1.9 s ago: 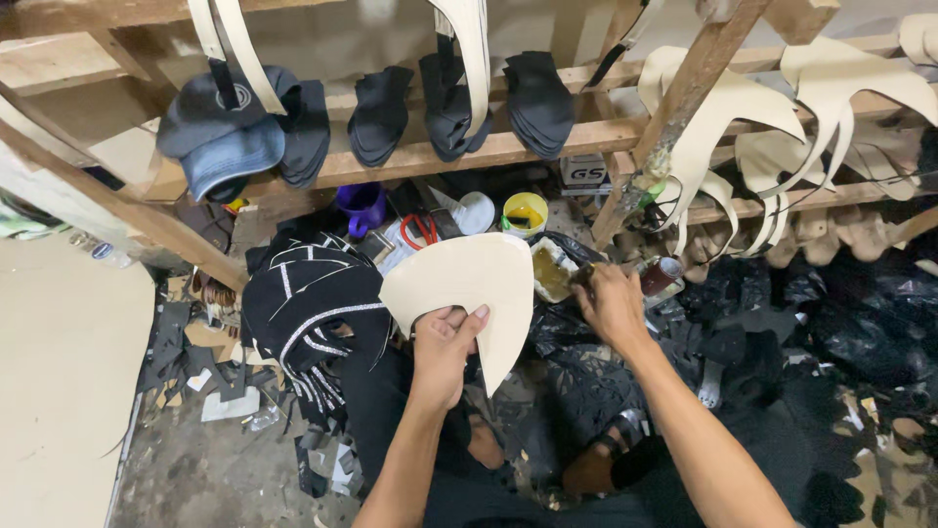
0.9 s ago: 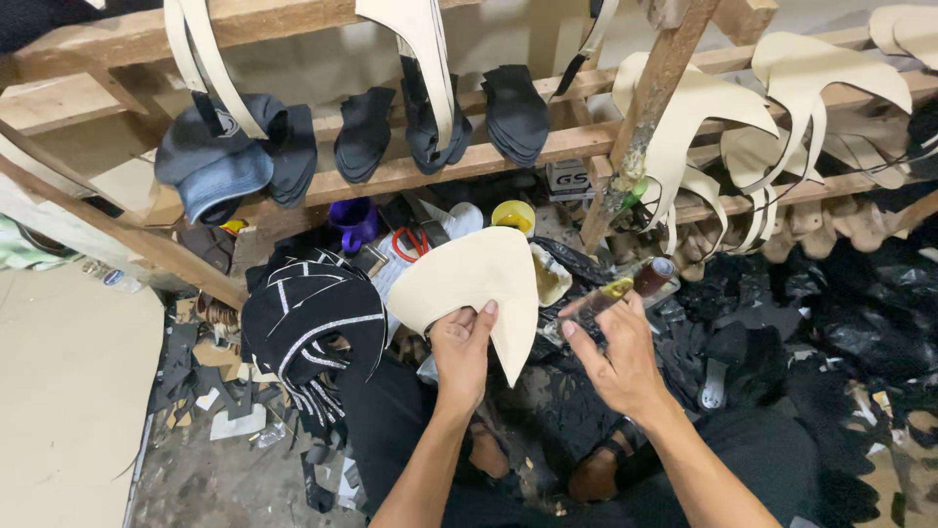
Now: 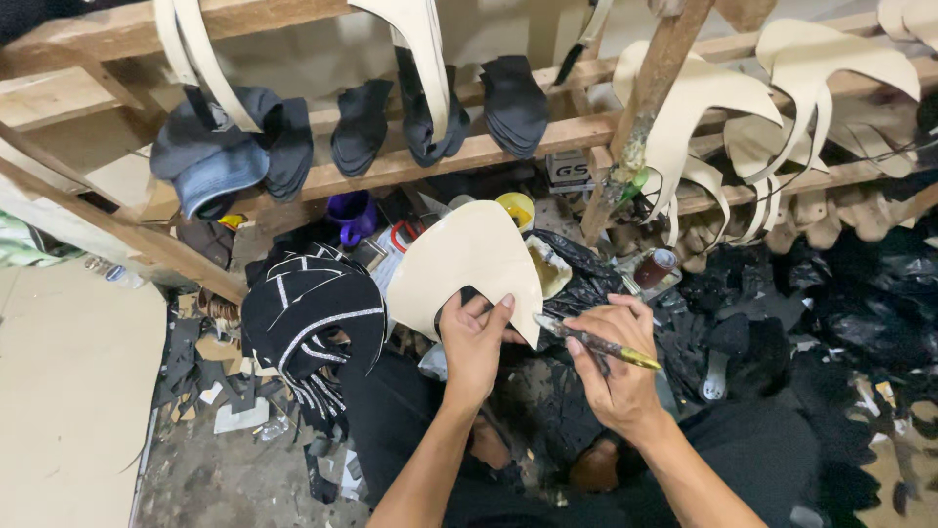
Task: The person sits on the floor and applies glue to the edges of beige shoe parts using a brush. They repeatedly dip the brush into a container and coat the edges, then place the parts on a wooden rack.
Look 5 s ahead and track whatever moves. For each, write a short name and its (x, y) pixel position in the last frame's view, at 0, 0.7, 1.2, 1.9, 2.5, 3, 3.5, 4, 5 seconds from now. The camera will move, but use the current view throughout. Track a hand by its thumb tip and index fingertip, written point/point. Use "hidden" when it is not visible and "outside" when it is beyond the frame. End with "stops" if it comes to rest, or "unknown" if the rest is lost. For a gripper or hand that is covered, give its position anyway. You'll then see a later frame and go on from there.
beige shoe upper: (466, 261) (485, 263) (508, 283) (500, 271) (492, 259) (503, 261) (563, 246) (608, 249) outside
glue brush with yellow-tipped handle: (594, 342) (617, 294) (621, 248) (611, 293) (613, 313) (702, 286) (658, 203) (805, 201) (876, 262)
left hand: (508, 296)/(492, 275) (514, 315)/(503, 286) (525, 339)/(521, 310) (524, 328)/(520, 297) (518, 316)/(508, 285) (530, 317)/(523, 288) (517, 327)/(514, 307) (543, 319)/(549, 258) outside
right hand: (568, 343)/(569, 327) (589, 306)/(588, 291) (601, 253)/(603, 238) (589, 299)/(588, 282) (588, 315)/(586, 300) (645, 292)/(641, 274) (609, 274)/(651, 164) (719, 273)/(824, 144) (802, 283)/(910, 218)

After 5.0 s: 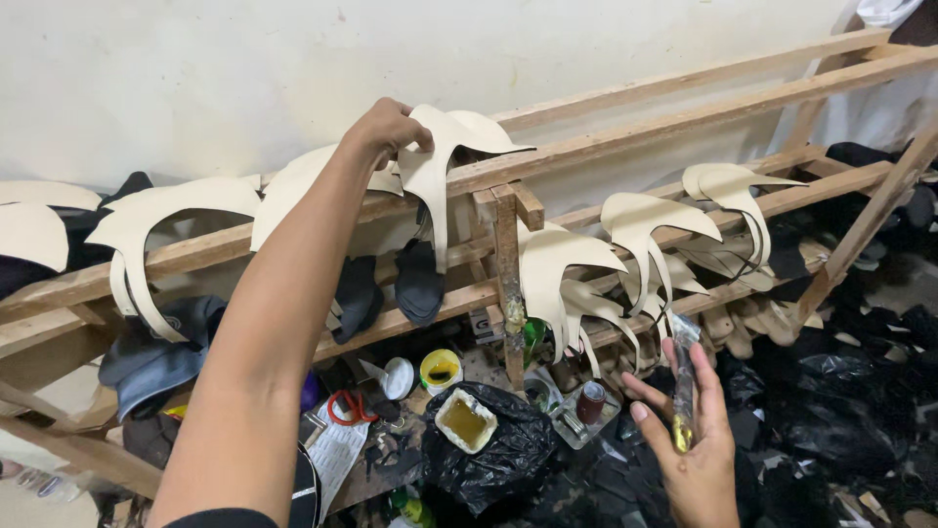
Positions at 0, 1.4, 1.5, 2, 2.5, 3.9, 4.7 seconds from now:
glue brush with yellow-tipped handle: (683, 381) (547, 394) (530, 384) (551, 426) (548, 434) (466, 475) (485, 455)
black shoe upper with beige backing: (305, 477) (305, 477) (305, 477) (305, 477) (305, 477) (250, 509) (153, 520)
left hand: (426, 147)/(423, 135) (487, 279)/(497, 290) (488, 278)/(496, 287) (487, 290)/(481, 277) (450, 234)/(421, 203) outside/(287, 514) (170, 519)/(173, 513)
right hand: (639, 407)/(693, 343) (532, 386)/(535, 357) (513, 376)/(517, 348) (530, 417)/(528, 397) (526, 425)/(525, 405) (447, 467)/(449, 439) (470, 455)/(471, 429)

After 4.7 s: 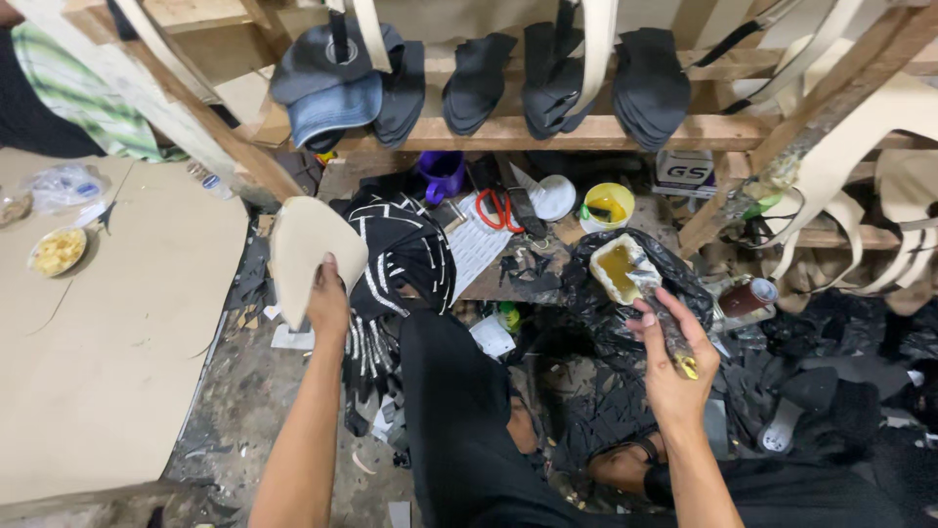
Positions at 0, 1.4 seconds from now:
glue brush with yellow-tipped handle: (667, 323) (651, 252)
black shoe upper with beige backing: (314, 249) (331, 288)
left hand: (327, 254)/(327, 249) (368, 264)/(371, 270)
right hand: (649, 316)/(657, 290) (637, 244)/(650, 227)

